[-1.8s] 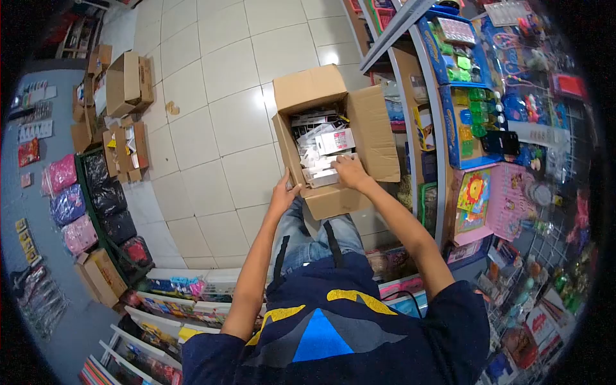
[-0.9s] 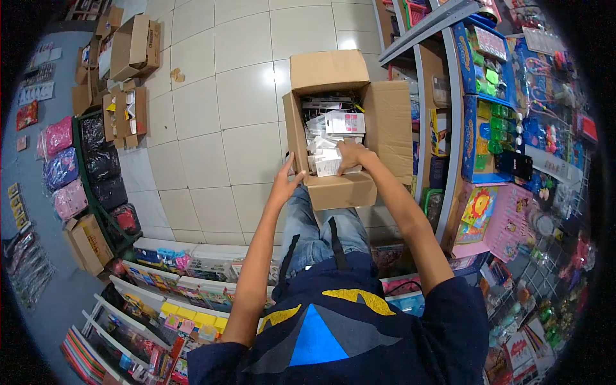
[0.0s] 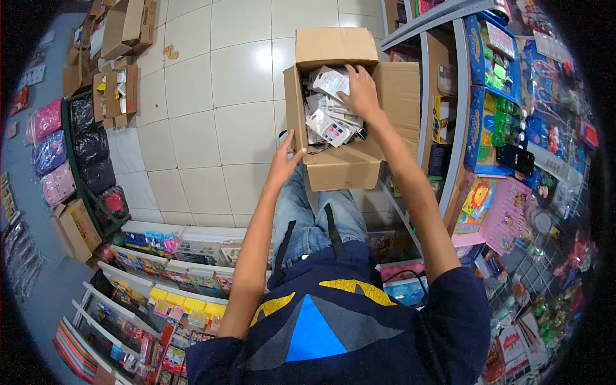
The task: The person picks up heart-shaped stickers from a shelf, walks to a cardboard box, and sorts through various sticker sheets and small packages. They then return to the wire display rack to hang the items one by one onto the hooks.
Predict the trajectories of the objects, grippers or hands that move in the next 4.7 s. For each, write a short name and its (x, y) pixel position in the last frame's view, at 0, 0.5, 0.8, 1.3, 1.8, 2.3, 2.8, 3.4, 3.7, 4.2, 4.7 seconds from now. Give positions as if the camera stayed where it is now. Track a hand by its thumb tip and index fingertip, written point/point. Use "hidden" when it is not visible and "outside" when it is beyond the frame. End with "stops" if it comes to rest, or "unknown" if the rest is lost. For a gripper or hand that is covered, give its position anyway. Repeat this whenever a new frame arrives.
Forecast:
bunch of white sticker packets: (332, 120) (324, 121) (323, 119) (328, 122) (329, 113) (326, 121) (329, 117) (325, 126) (328, 125) (328, 113) (329, 98)
right hand: (340, 93)/(347, 69) (327, 137)/(333, 107) (332, 138)/(334, 108) (343, 122)/(347, 110) (336, 115)/(338, 103) (325, 131)/(341, 116) (330, 131)/(346, 110) (328, 144)/(346, 116) (329, 138)/(344, 122) (335, 112)/(350, 111) (352, 90)/(350, 100)

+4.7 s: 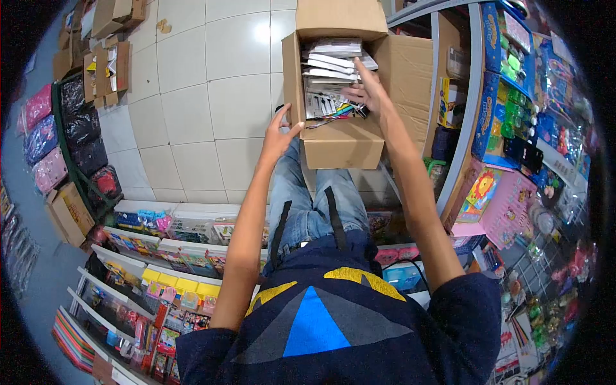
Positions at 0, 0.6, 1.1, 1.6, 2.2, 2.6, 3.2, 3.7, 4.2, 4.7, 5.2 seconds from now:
bunch of white sticker packets: (331, 69) (329, 78) (331, 89) (327, 89) (328, 93) (326, 97) (327, 100) (325, 107) (332, 93) (340, 99) (340, 99)
left hand: (301, 126)/(288, 105) (302, 126)/(288, 105) (303, 125)/(288, 104) (301, 125)/(288, 104) (302, 125)/(288, 103) (302, 124)/(289, 103) (302, 125)/(288, 104) (302, 125)/(288, 104) (303, 126)/(288, 104) (300, 126)/(295, 99) (322, 135)/(319, 117)
right hand: (357, 62)/(354, 73) (318, 109)/(319, 102) (325, 80)/(330, 57) (315, 63)/(331, 47) (317, 74)/(339, 52) (316, 84)/(331, 56) (320, 79)/(331, 73) (313, 79)/(321, 84) (349, 82)/(354, 75) (367, 197)/(368, 191) (311, 256)/(310, 253)

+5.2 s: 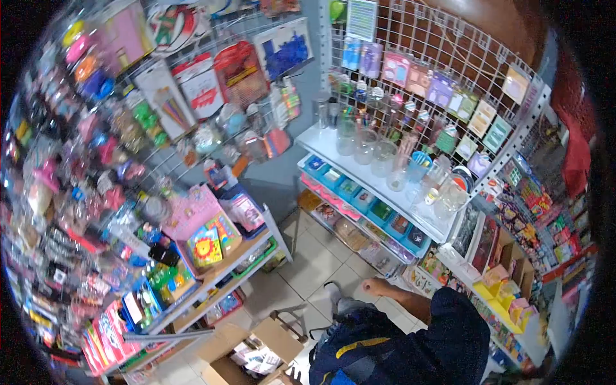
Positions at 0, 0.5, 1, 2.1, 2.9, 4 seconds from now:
purple correction tape pack: (371, 60) (371, 60) (371, 60) (367, 56) (367, 54) (314, 39)
left hand: (280, 355)/(277, 357) (291, 306)/(290, 308) (316, 230)/(318, 232) (356, 78)/(353, 70) (372, 73)/(357, 50) (323, 51)/(308, 39)
right hand: (361, 287)/(362, 287) (370, 243)/(372, 243) (361, 194)/(360, 192) (366, 53)/(375, 53) (369, 53)/(373, 53) (371, 90)/(373, 89)

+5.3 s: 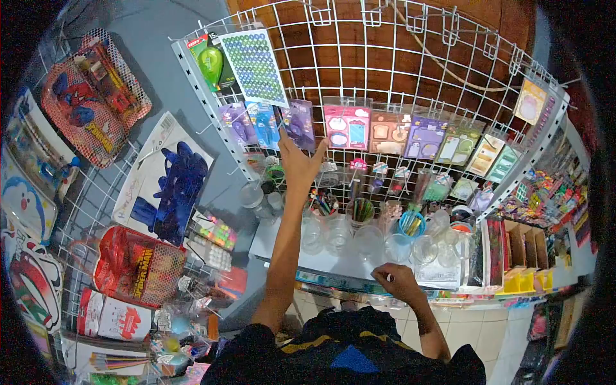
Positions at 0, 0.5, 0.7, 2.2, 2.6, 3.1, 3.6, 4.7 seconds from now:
purple correction tape pack: (299, 125) (304, 120) (305, 120) (276, 157) (272, 155) (264, 152) (265, 163) (253, 244)
purple correction tape pack: hidden hidden hidden (286, 123) (287, 121) (277, 111) (277, 124) (242, 197)
left hand: (325, 143)/(281, 128) (327, 130)/(281, 118) (327, 130)/(283, 120) (294, 177)/(256, 152) (289, 175)/(252, 150) (283, 172)/(242, 148) (287, 180)/(249, 155) (281, 247)/(228, 238)
right hand: (376, 276)/(376, 274) (382, 291)/(385, 288) (380, 289)/(383, 287) (362, 289)/(362, 284) (358, 290)/(357, 284) (353, 291)/(351, 286) (346, 275)/(345, 270) (263, 205)/(266, 205)

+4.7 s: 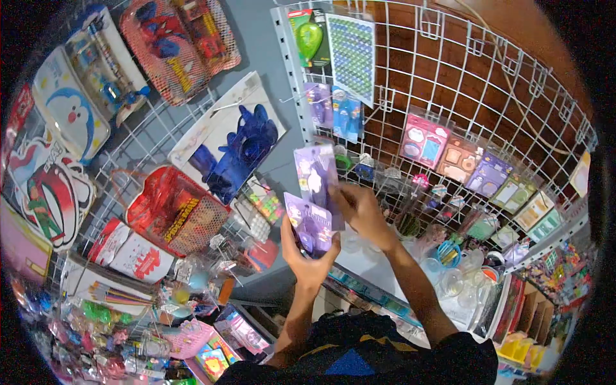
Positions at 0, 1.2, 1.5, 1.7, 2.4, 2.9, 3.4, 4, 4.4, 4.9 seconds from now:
purple correction tape pack: (310, 225) (301, 234) (293, 161) (286, 128) (296, 119) (317, 106) (324, 103) stops
purple correction tape pack: (318, 176) (314, 110) (315, 107) (315, 107) (315, 107) hidden hidden hidden hidden hidden
left hand: (336, 236)/(288, 212) (324, 243)/(277, 220) (315, 173)/(271, 153) (302, 140)/(267, 124) (313, 132)/(285, 113) (337, 121)/(306, 105) (347, 87)/(350, 82) (364, 90)/(364, 76) (340, 217)/(340, 213) (350, 232)/(353, 226)
right hand: (332, 191)/(332, 191) (317, 117)/(328, 124) (336, 159)/(343, 162) (365, 204)/(369, 206) (391, 267)/(392, 263) (396, 293)/(398, 288) (388, 294)/(389, 288) (395, 298)/(397, 290) (507, 232)/(504, 234) (535, 207)/(551, 212)

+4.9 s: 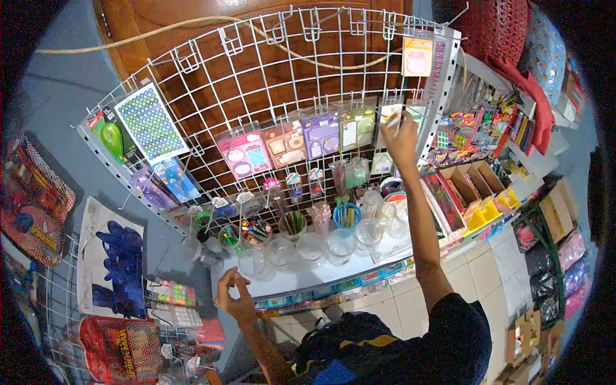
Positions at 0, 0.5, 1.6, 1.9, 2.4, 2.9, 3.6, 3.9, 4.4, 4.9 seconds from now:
pink sticky note packs: (244, 155) (244, 155) (242, 170) (239, 183) (235, 190) (204, 224) (197, 223) (197, 219) (206, 183) (204, 173)
left hand: (235, 273)/(233, 267) (233, 172)/(218, 165) (232, 177)/(227, 173) (230, 191)/(223, 185) (221, 198)/(213, 188) (175, 256)/(179, 254) (180, 272)/(186, 273) (183, 275)/(189, 276) (192, 278)/(197, 280) (206, 274)/(210, 276)
right hand: (383, 123)/(402, 113) (318, 159)/(324, 161) (282, 185)/(284, 176) (259, 178)/(261, 163) (244, 171)/(246, 172) (204, 200)/(208, 201) (194, 198)/(196, 196) (195, 194)/(196, 191) (204, 160)/(208, 155) (217, 162)/(227, 157)

